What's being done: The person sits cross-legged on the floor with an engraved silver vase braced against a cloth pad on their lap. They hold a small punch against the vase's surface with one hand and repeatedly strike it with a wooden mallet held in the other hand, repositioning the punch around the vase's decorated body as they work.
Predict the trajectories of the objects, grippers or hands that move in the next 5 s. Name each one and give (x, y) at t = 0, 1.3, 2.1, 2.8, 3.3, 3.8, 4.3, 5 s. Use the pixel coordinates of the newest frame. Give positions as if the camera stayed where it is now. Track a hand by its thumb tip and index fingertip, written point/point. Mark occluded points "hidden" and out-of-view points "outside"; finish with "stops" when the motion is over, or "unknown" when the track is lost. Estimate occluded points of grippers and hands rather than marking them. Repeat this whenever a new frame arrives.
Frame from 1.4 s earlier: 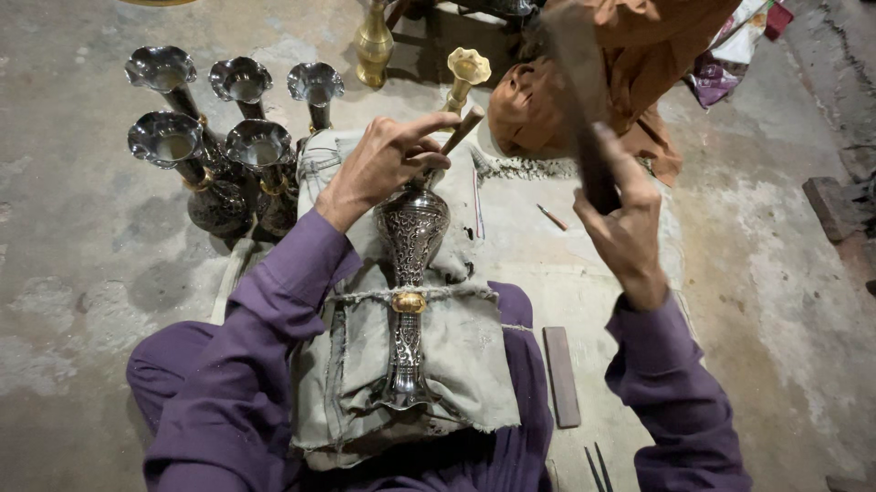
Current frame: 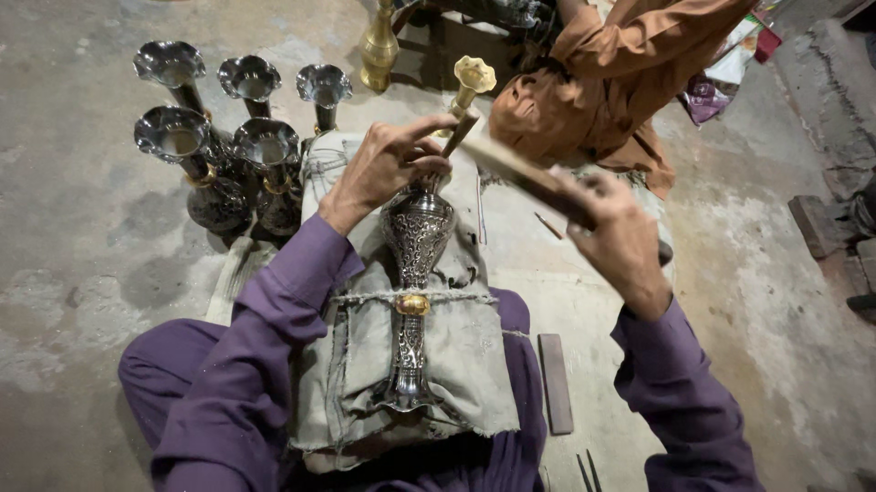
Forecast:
flat wooden mallet: (554, 191) (595, 108) (593, 111) (566, 145) (567, 125) (567, 113) (569, 113) (572, 135)
left hand: (448, 164)/(459, 120) (447, 163)/(460, 124) (448, 164)/(464, 119) (438, 159)/(443, 111) (439, 159)/(444, 111) stops
right hand: (571, 222)/(554, 167) (595, 181)/(620, 121) (595, 201)/(595, 136) (590, 185)/(586, 127) (604, 162)/(594, 103) (603, 162)/(605, 95) (602, 162)/(607, 99) (606, 159)/(595, 108)

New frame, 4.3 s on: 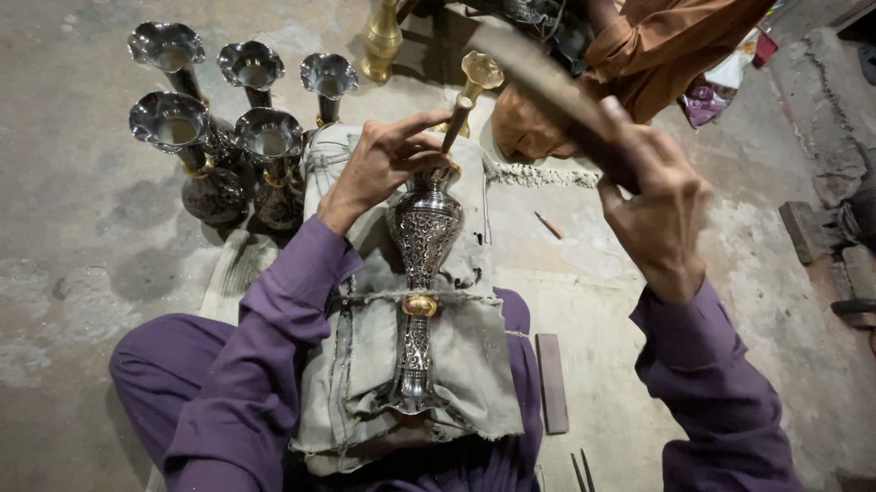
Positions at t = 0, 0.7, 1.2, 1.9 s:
flat wooden mallet: (578, 116) (580, 139) (577, 154) (593, 132)
right hand: (608, 167)/(617, 103) (613, 165)/(606, 113) (608, 196)/(605, 133) (589, 193)/(598, 151)

